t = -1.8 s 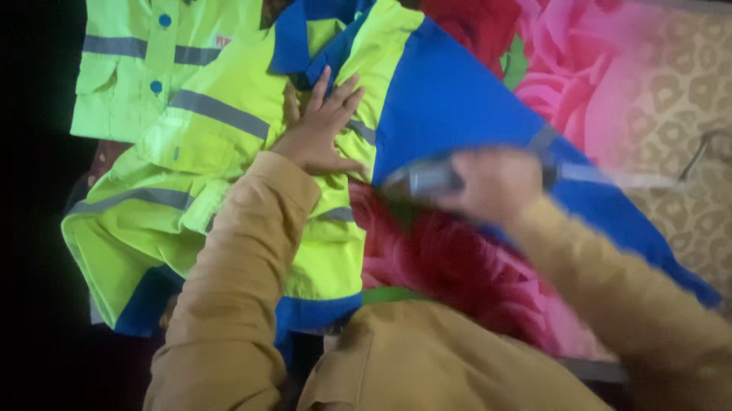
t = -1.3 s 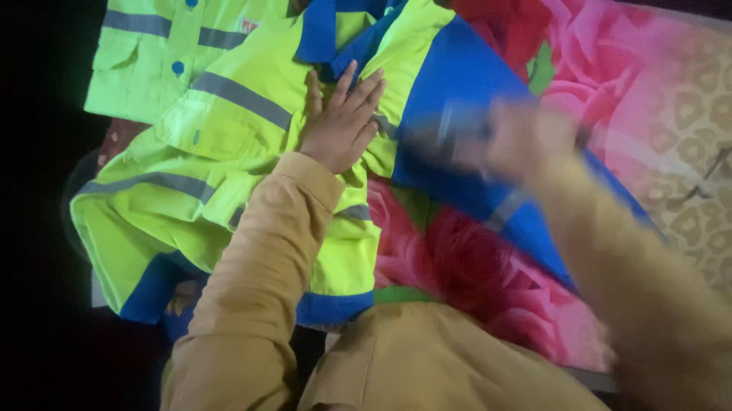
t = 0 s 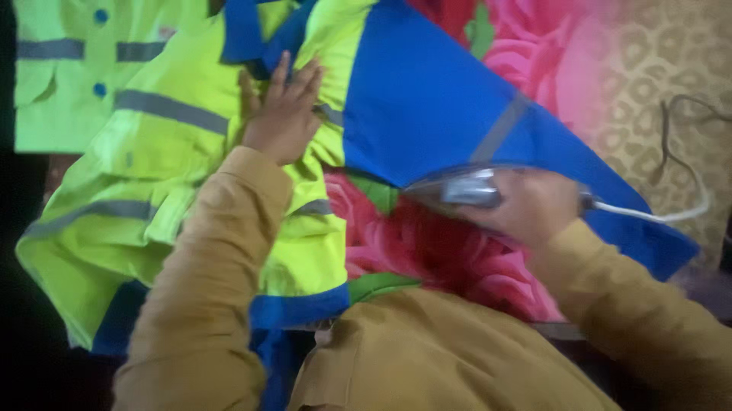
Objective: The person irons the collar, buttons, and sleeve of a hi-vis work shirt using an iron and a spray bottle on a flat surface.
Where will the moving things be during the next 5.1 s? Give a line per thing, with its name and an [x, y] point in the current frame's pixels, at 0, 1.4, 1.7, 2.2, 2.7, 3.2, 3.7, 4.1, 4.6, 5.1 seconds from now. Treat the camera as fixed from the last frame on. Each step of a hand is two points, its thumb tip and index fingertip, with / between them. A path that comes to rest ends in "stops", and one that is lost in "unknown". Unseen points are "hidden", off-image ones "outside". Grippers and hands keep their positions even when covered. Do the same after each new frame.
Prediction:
grey corded clothes iron: [492, 196] [640, 176] [586, 138] [641, 238] [616, 217] [554, 67] [633, 163] outside outside outside
unfolded yellow and blue hi-vis shirt: [280, 148] [311, 154] [303, 156] [311, 154] [303, 150] [288, 147] [290, 154] [310, 158] [347, 122] [333, 155]
left hand: [315, 120]/[317, 70] [437, 109]/[436, 57] [423, 102]/[420, 52] [425, 100]/[420, 50] [422, 96]/[418, 44] [402, 84]/[401, 38] [408, 90]/[409, 42] [391, 46]/[411, 10] outside [293, 162]/[314, 148]
right hand: [462, 208]/[494, 180] [566, 185]/[607, 160] [516, 144]/[548, 123] [586, 251]/[626, 245] [551, 223]/[582, 192] [484, 80]/[521, 55] [575, 172]/[625, 153] [638, 122]/outside [700, 191]/[713, 182] [665, 262]/[663, 242]

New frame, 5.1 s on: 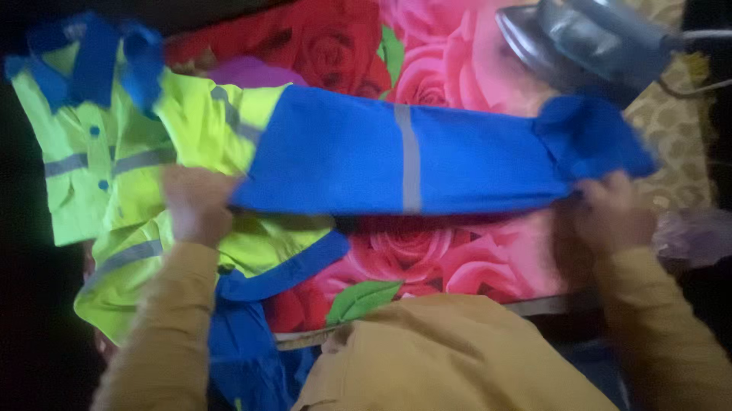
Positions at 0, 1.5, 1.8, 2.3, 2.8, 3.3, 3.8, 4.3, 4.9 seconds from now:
grey corded clothes iron: [586, 48] [430, 149] [366, 112] [418, 130] [432, 191] [449, 120] [274, 109] [398, 158] [523, 22]
unfolded yellow and blue hi-vis shirt: [246, 177] [222, 220] [219, 214] [221, 218] [227, 214] [223, 210] [219, 207] [215, 213] [239, 205]
left hand: [228, 194]/[242, 177] [297, 191]/[276, 155] [293, 187]/[275, 153] [290, 187]/[277, 152] [294, 187]/[281, 152] [291, 185]/[275, 148] [230, 180]/[235, 145] [268, 184]/[248, 147] [295, 209]/[301, 201]
right hand: [587, 189]/[578, 172] [423, 170]/[453, 132] [361, 126]/[388, 95] [412, 146]/[440, 117] [421, 215]/[440, 189] [435, 125]/[472, 103] [303, 141]/[302, 107] [400, 180]/[424, 152] [476, 28]/outside

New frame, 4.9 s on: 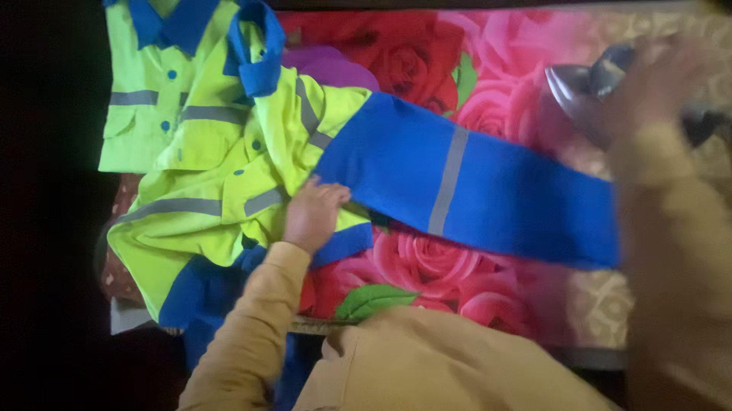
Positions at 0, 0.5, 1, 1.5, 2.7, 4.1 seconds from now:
grey corded clothes iron: [623, 97] [603, 98] stops
unfolded yellow and blue hi-vis shirt: [292, 177] [334, 204] [470, 253] [444, 257] [466, 230] [484, 213]
left hand: [341, 198]/[349, 193] [482, 312]/[502, 300] [413, 321]/[408, 321] [386, 266]/[382, 229] [233, 164]/[263, 148] [242, 42]/[219, 30]
right hand: [565, 89]/[655, 43] [416, 167]/[407, 157] [552, 179]/[546, 149] [504, 199]/[504, 182] [548, 107]/[560, 72] [594, 156]/[597, 141]

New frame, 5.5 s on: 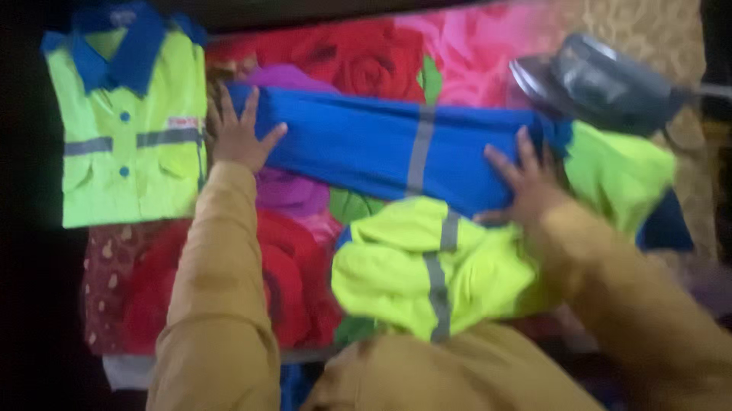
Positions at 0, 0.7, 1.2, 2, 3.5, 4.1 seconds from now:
grey corded clothes iron: [600, 89] [600, 89] [600, 89] [600, 89] [588, 60] [342, 116]
unfolded yellow and blue hi-vis shirt: [475, 223] [422, 206] [421, 210] [467, 202] stops
spray bottle with purple and white trigger: hidden outside outside [524, 216] hidden hidden
left hand: [286, 126]/[252, 81] [288, 121]/[249, 86] [256, 136]/[230, 110] [202, 127]/[217, 105] [232, 130]/[221, 112] [225, 137]/[216, 118]
right hand: [479, 222]/[483, 147] outside outside [487, 217]/[479, 193] [593, 84]/[627, 78] [311, 130]/[337, 97]

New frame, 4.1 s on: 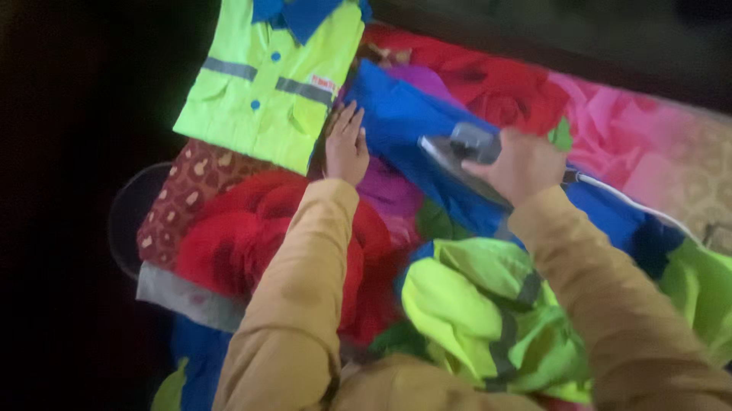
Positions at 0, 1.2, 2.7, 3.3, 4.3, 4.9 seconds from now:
grey corded clothes iron: [489, 162] [501, 209] [564, 279] [568, 268] outside hidden
unfolded yellow and blue hi-vis shirt: [526, 268] [526, 268] [508, 308] [497, 302] [478, 306] [463, 278]
left hand: [361, 130]/[362, 110] [352, 129]/[360, 105] [463, 158]/[466, 115] [464, 158]/[467, 114] [450, 167]/[452, 123] [459, 165]/[458, 130]
right hand: [462, 165]/[501, 145] [473, 213]/[511, 195] [531, 281]/[571, 262] [531, 273]/[558, 257] outside unknown

